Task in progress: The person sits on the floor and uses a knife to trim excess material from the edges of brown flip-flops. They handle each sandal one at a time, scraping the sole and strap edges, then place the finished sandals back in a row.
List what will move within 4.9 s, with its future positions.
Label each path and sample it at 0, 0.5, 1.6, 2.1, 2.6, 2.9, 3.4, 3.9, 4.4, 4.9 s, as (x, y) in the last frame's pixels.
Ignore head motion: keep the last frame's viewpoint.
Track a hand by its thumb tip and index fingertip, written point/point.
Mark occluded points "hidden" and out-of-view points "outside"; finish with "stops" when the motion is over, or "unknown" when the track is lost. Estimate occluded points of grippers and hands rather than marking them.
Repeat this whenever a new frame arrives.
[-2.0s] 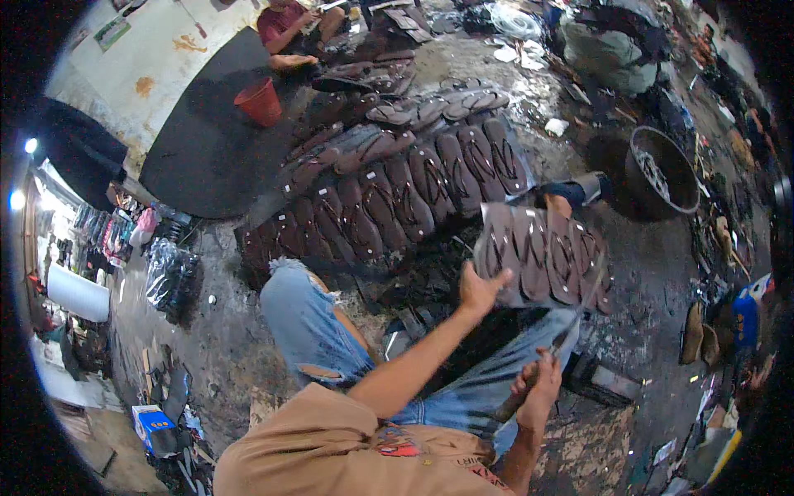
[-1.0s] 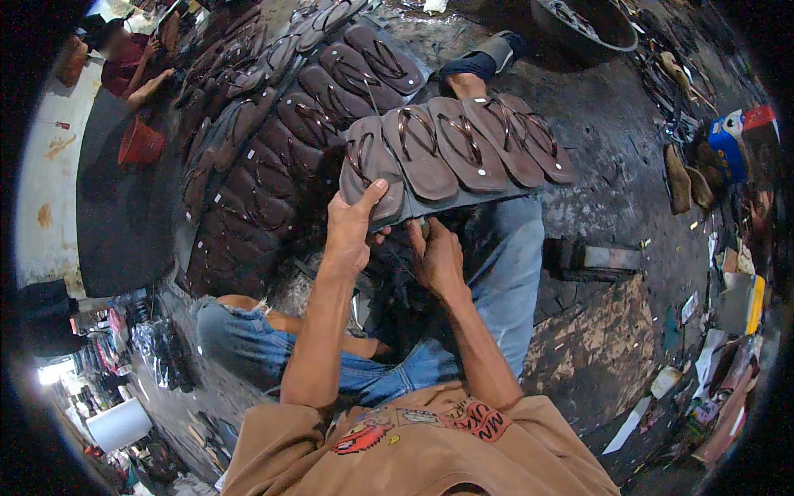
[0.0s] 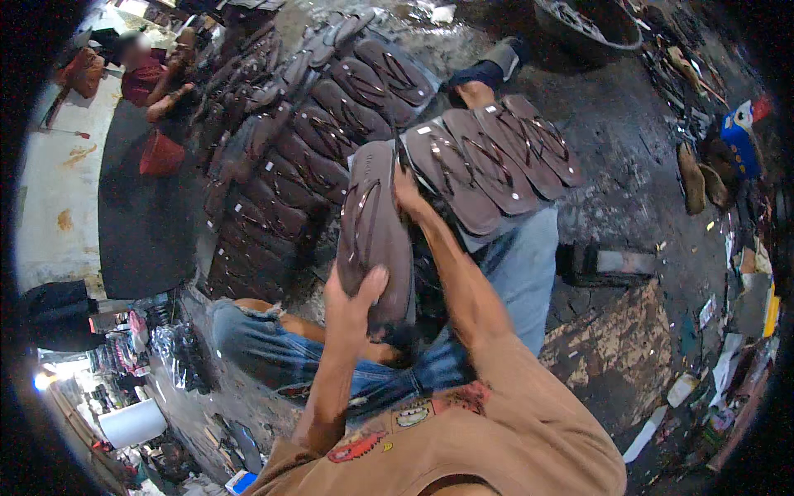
long knife: (398, 146) (353, 166) (355, 304) (439, 228) (416, 333) (369, 324) (312, 334) (279, 324) (308, 305) (203, 283)
brown flip-flop: (375, 236) (337, 331) (345, 379) (242, 183) (262, 307) (269, 324) (275, 322) (277, 327) (277, 327) (253, 337)
left hand: (382, 265)/(362, 241) (290, 287)/(303, 261) (335, 341)/(334, 312) (233, 333)/(235, 305) (269, 314)/(285, 293) (308, 349)/(308, 321) (323, 362)/(313, 335) (321, 367)/(315, 339) (282, 352)/(304, 342) (255, 364)/(287, 361)
right hand: (385, 168)/(385, 176) (352, 281)/(364, 245) (454, 336)/(472, 332) (433, 222)/(428, 228) (454, 385)/(458, 371) (441, 368)/(453, 349) (389, 356)/(407, 345) (357, 339)/(363, 330) (381, 351)/(384, 339) (266, 301)/(285, 290)

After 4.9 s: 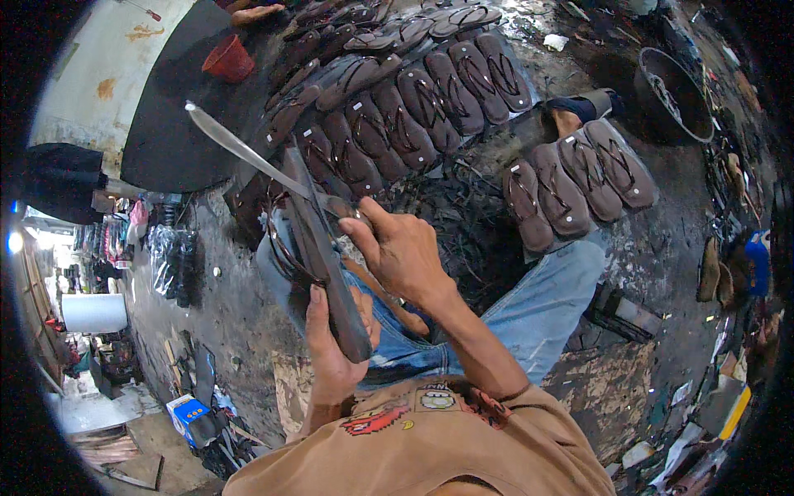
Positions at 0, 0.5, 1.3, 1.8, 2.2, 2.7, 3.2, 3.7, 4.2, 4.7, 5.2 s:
long knife: (283, 177) (503, 125) (347, 240) (425, 331) (411, 339) (533, 302) (467, 336) (435, 299) (540, 241) (636, 266) (647, 283)
brown flip-flop: (323, 254) (402, 269) (364, 336) (372, 368) (388, 392) (345, 240) (352, 256) (353, 259) (477, 261) (386, 30) hidden
brown flip-flop: (527, 206) (527, 206) (527, 206) (527, 206) (527, 206) (527, 206) (527, 206) (527, 206) (527, 206) (527, 206) (523, 188)
left hand: (312, 283)/(349, 292) (381, 297)/(384, 274) (356, 278)/(370, 273) (389, 353)/(375, 310) (414, 386)/(413, 358) (377, 276)/(374, 245) (368, 292)/(377, 266) (392, 313)/(388, 287) (478, 340)/(476, 319) (423, 91)/(418, 92) (541, 197)/(513, 204)
right hand: (350, 222)/(369, 220) (427, 212)/(425, 203) (414, 281)/(423, 276) (495, 387)/(489, 374) (475, 384)/(476, 370) (532, 307)/(516, 307) (497, 395)/(504, 389) (485, 352)/(490, 352) (531, 242)/(515, 237) (576, 288)/(580, 288) (605, 295)/(596, 303)

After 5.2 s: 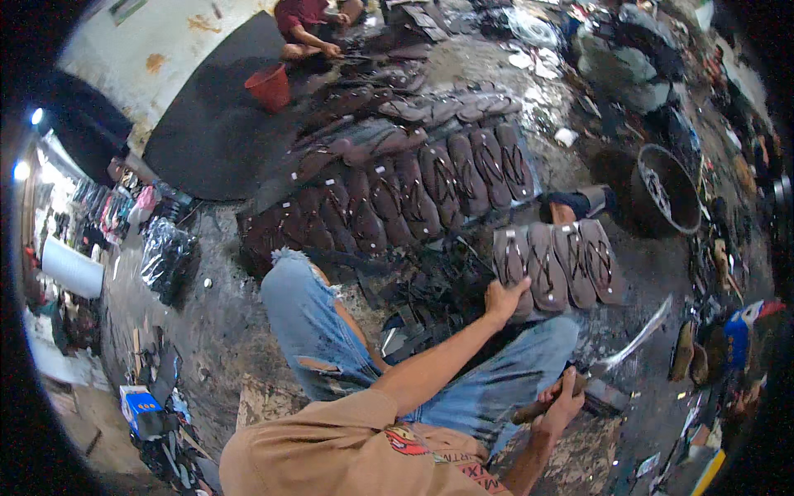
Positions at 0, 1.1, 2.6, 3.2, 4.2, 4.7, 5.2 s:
long knife: (614, 357) (463, 287) (449, 263) (505, 216) (485, 368) (423, 320) (462, 276)
brown flip-flop: (512, 270) (437, 274) (436, 273) (415, 311) (385, 366) (393, 369) (410, 367)
brown flip-flop: (546, 267) (473, 263) (473, 266) (500, 297) stops
rubber sheet with brown flip-flops: (566, 265) (501, 244) (506, 258) (529, 278) stops
left hand: (527, 280)/(501, 284) (445, 268)/(451, 279) (441, 271)/(444, 287) (395, 318)/(382, 294) (379, 314)/(386, 302) (394, 318)/(399, 306) (414, 341)/(410, 304)
right hand: (573, 367)/(565, 375) (474, 314)/(486, 330) (457, 282)/(466, 268) (437, 269)/(438, 266) (481, 372)/(477, 379) (448, 390)/(459, 384) (477, 269)/(466, 276)

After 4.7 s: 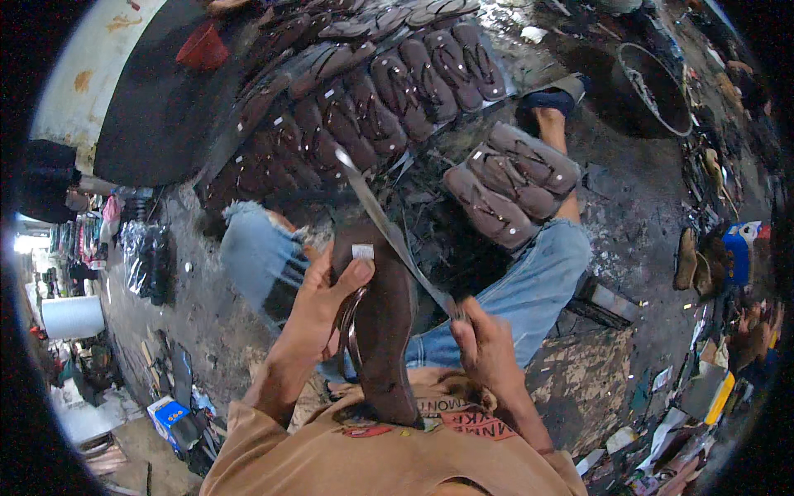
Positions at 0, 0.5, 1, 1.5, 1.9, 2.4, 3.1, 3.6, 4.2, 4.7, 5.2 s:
long knife: (403, 248) (438, 189) (411, 369) (315, 298) (497, 320) (395, 277) (292, 140) (415, 133) (361, 244) (430, 203) (431, 268)
brown flip-flop: (377, 316) (396, 314) (355, 387) (398, 403) (311, 218) (321, 247) (333, 265) (358, 290) (334, 325) (321, 288) (331, 209)
left hand: (363, 257)/(369, 239) (390, 283)/(379, 235) (373, 385)/(373, 347) (391, 417)/(398, 380) (333, 272)/(340, 244) (367, 303)/(358, 274) (367, 344)/(361, 317) (349, 231)/(353, 221) (334, 267)/(341, 260) (321, 249)/(336, 231) (344, 225)/(350, 202)
right hand: (447, 326)/(459, 315) (454, 178)/(443, 188) (481, 409)/(477, 394) (416, 328)/(422, 322) (506, 320)/(492, 312) (450, 340)/(460, 335) (352, 198)/(360, 202) (406, 238)/(404, 221) (440, 291)/(446, 278) (432, 219)/(411, 169) (457, 329)/(464, 315)

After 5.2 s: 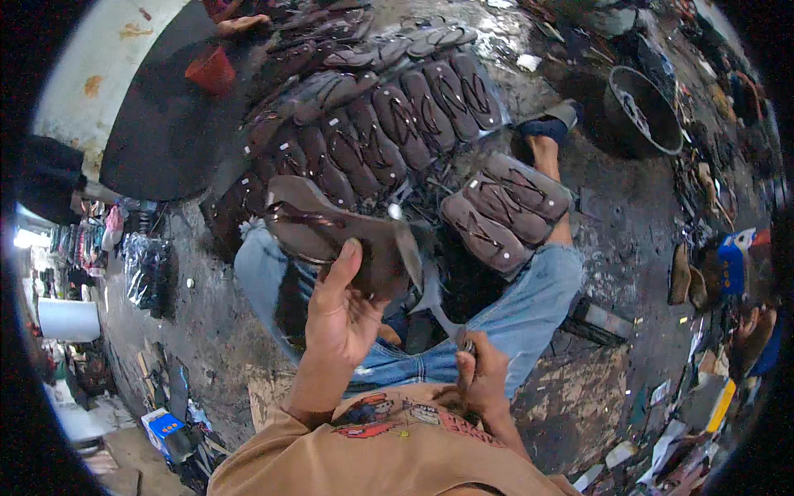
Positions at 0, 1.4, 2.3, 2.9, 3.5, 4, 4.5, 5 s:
long knife: (428, 291) (589, 310) (609, 333) (581, 352) (591, 314) (636, 321) (604, 329) (477, 267)
brown flip-flop: (481, 231) (460, 220) (415, 196) (408, 205) (413, 205) (415, 207) (411, 200) (412, 211)
rubber sheet with brown flip-flops: (510, 210) (502, 201) (457, 201) (447, 205) (451, 206) (454, 209) (454, 202) (458, 198)
left hand: (349, 250)/(355, 230) (466, 222)/(445, 219) (414, 224)/(375, 201) (413, 229)/(368, 212) (418, 231)/(377, 215) (420, 232)/(382, 218) (421, 221)/(389, 212) (416, 214)/(413, 229)
right hand: (453, 348)/(460, 335) (583, 351)/(577, 353) (583, 368)/(596, 355) (565, 364)/(579, 353) (586, 346)/(581, 349) (615, 357)/(629, 344) (580, 365)/(593, 354) (479, 295)/(487, 293)

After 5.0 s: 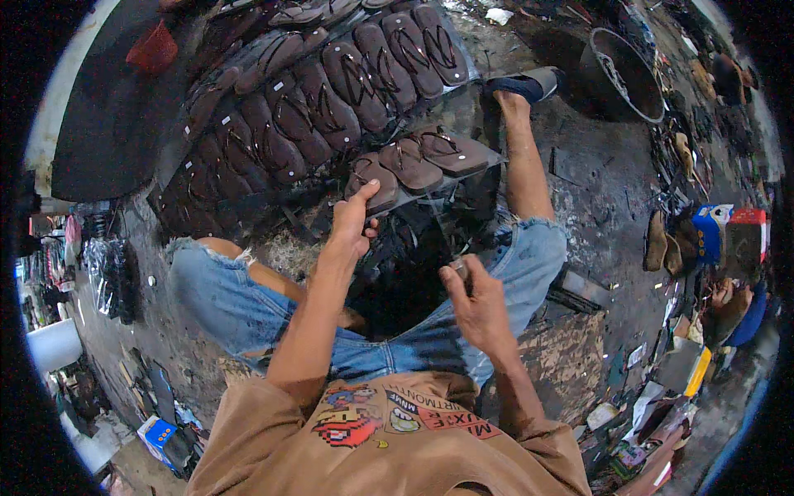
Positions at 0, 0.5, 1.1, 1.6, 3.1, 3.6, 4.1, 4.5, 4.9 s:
long knife: (449, 242) (399, 185) (402, 205) hidden (333, 345) (346, 320) (359, 293) (293, 244) (267, 229)
brown flip-flop: (371, 181) (375, 183) (367, 183) (357, 192) (316, 343) (314, 348) (281, 344) (289, 346) (345, 358)
rubber sheet with brown flip-flops: (424, 165) (426, 165) (417, 159) (418, 182) (440, 223) stops
left hand: (375, 182)/(372, 199) (378, 188)/(380, 202) (384, 192)/(383, 205) (355, 208)/(354, 212) (267, 275)/(290, 262) (254, 278)/(269, 250) (248, 275)/(262, 248) (277, 290)/(270, 254) (361, 336)/(344, 268)
right hand: (453, 274)/(461, 270) (423, 234)/(444, 245) (409, 217)/(423, 217) (374, 198)/(380, 187) (410, 385)/(421, 369) (351, 184)/(362, 182) (416, 357)/(420, 346) (392, 280)/(405, 272) (327, 236)/(335, 232)

